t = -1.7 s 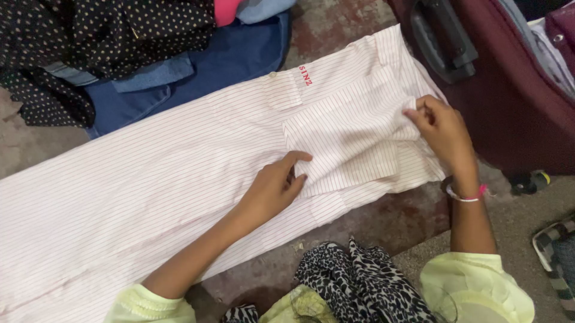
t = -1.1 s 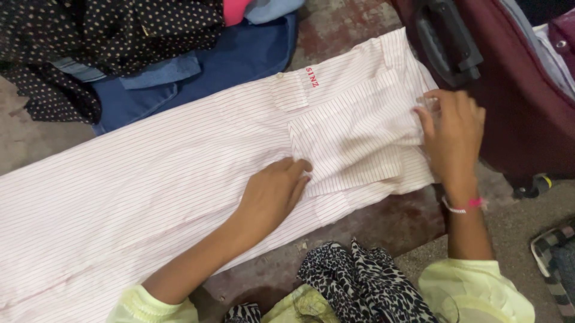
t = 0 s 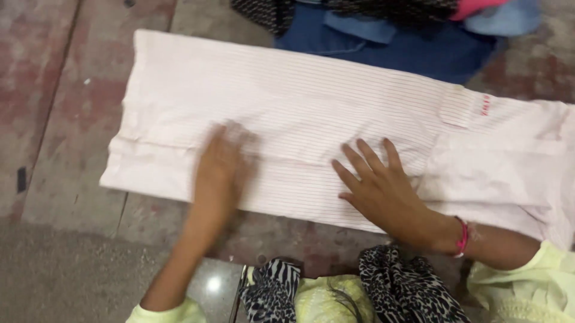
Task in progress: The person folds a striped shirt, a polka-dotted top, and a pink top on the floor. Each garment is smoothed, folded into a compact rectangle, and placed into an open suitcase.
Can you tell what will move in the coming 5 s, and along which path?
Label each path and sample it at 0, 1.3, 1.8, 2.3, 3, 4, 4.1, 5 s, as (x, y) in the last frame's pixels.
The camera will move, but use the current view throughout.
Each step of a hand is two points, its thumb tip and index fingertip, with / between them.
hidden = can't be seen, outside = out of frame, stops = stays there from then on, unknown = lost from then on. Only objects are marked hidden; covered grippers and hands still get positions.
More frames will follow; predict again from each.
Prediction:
pink-and-white striped shirt: (346, 139) (367, 142) (444, 157) (440, 154) (436, 162) (463, 166) (463, 163) (393, 154)
left hand: (250, 160)/(244, 136) (152, 98)/(122, 61) (415, 190)/(433, 138) (352, 137)/(360, 115) (318, 127)/(308, 88) (353, 150)/(349, 107) (350, 146)/(343, 105) (288, 124)/(277, 98)
right hand: (340, 196)/(336, 161) (322, 192)/(309, 154) (410, 130)/(383, 121) (394, 142)/(382, 131) (450, 153)/(461, 123) outside outside (490, 190)/(507, 157)

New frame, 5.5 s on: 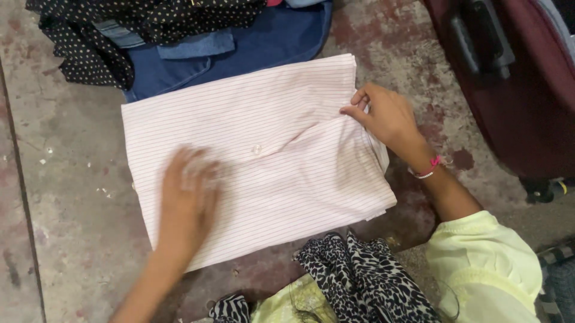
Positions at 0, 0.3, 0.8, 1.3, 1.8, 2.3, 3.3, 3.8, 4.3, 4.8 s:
pink-and-white striped shirt: (259, 157) (262, 153) (260, 149) (262, 148) (258, 158) (254, 157) (255, 156) (305, 143) (324, 135) (324, 133)
left hand: (217, 183)/(212, 165) (354, 209)/(356, 167) (367, 190)/(369, 150) (371, 216)/(376, 171) (356, 261)/(384, 246) (139, 170)/(111, 152) (191, 154)/(184, 113) (346, 131)/(317, 66) (380, 139)/(359, 84) (387, 224)/(388, 174)
right hand: (344, 111)/(359, 104) (351, 102)/(364, 100) (357, 107)/(359, 73) (361, 115)/(368, 76) (328, 153)/(331, 115) (295, 172)/(300, 124) (275, 192)/(261, 153) (330, 288)/(304, 265) (386, 212)/(374, 185) (391, 159)/(391, 123)

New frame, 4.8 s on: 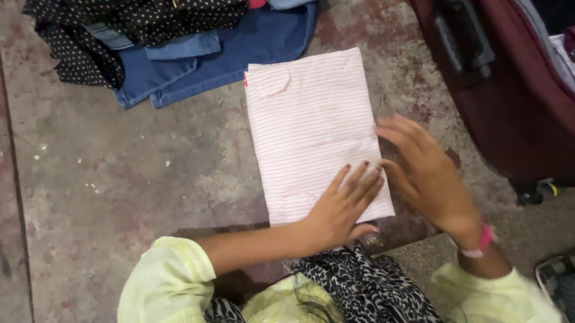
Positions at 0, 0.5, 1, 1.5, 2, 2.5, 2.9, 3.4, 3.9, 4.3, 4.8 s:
pink-and-white striped shirt: (316, 139) (318, 151) (320, 141) (333, 133) (338, 131) (334, 131) (337, 133) (362, 57) (319, 141) (314, 136) (313, 140)
left hand: (378, 229)/(379, 180) (373, 247)/(391, 203) (365, 225)/(389, 202) (286, 201)/(313, 177) (252, 124)/(250, 101) (259, 105)/(255, 102) (271, 138)/(259, 108) (243, 107)/(243, 77) (225, 184)/(239, 169) (305, 182)/(310, 141) (240, 135)/(219, 106)
right hand: (380, 163)/(380, 129) (303, 114)/(297, 81) (307, 74)/(305, 50) (347, 68)/(368, 61) (400, 71)/(405, 67) (381, 66)/(380, 64) (388, 75)/(381, 74) (456, 71)/(469, 55) (415, 177)/(403, 153) (350, 138)/(353, 97) (373, 111)/(391, 78)

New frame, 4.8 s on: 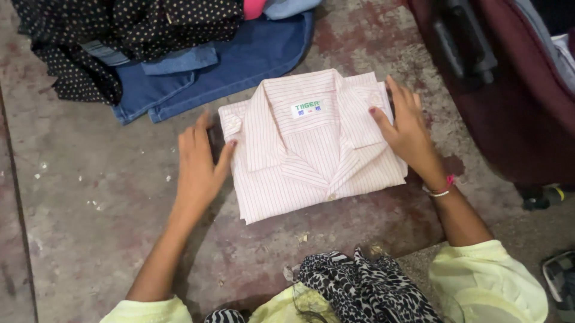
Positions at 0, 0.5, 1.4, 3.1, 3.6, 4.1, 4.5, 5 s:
pink-and-white striped shirt: (312, 144) (312, 144) (304, 149) outside outside outside outside outside
left hand: (237, 143)/(214, 115) (238, 143)/(224, 119) (243, 160)/(236, 126) unknown
right hand: (371, 110)/(387, 76) (371, 119)/(376, 100) (376, 139)/(366, 103) outside/(572, 18) unknown

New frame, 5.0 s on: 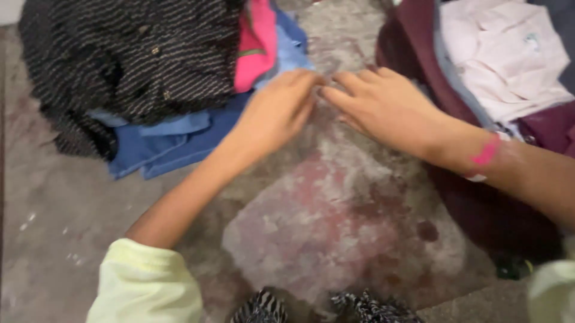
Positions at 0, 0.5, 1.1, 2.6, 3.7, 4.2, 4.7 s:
black polka-dotted top: (130, 63) (165, 49) (203, 128) (238, 189) (244, 160) (233, 151) (241, 182)
left hand: (310, 99)/(319, 75) (147, 105)/(135, 61) (203, 227)/(195, 194) (130, 277)/(145, 256) (132, 253)/(134, 222) (122, 253)/(126, 215) (139, 306)/(139, 262)
right hand: (345, 116)/(332, 89) (236, 37)/(219, 13) (330, 168)/(275, 157) (150, 124)/(104, 83) (374, 211)/(356, 186) (379, 165)/(365, 148) (423, 216)/(398, 188)

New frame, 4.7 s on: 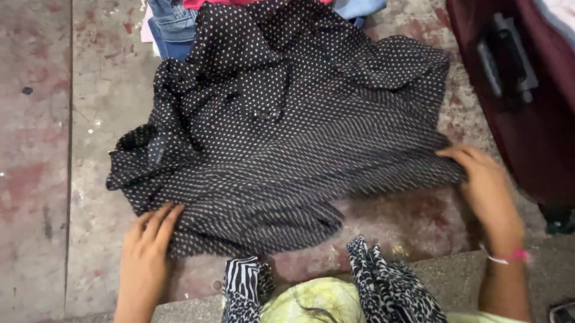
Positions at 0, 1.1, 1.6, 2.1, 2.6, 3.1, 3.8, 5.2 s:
black polka-dotted top: (283, 135) (307, 117) (309, 124) (270, 90) (289, 138) (291, 139) (288, 134) (264, 125)
left hand: (176, 247)/(178, 205) (160, 158)/(159, 143) (147, 191)/(146, 170) (109, 136)/(107, 128) (115, 220)/(115, 216) (120, 210)/(126, 202) (150, 164)/(141, 159) (131, 163)/(119, 160)
right hand: (465, 183)/(442, 153) (476, 134)/(471, 117) (515, 133)/(504, 125) unknown

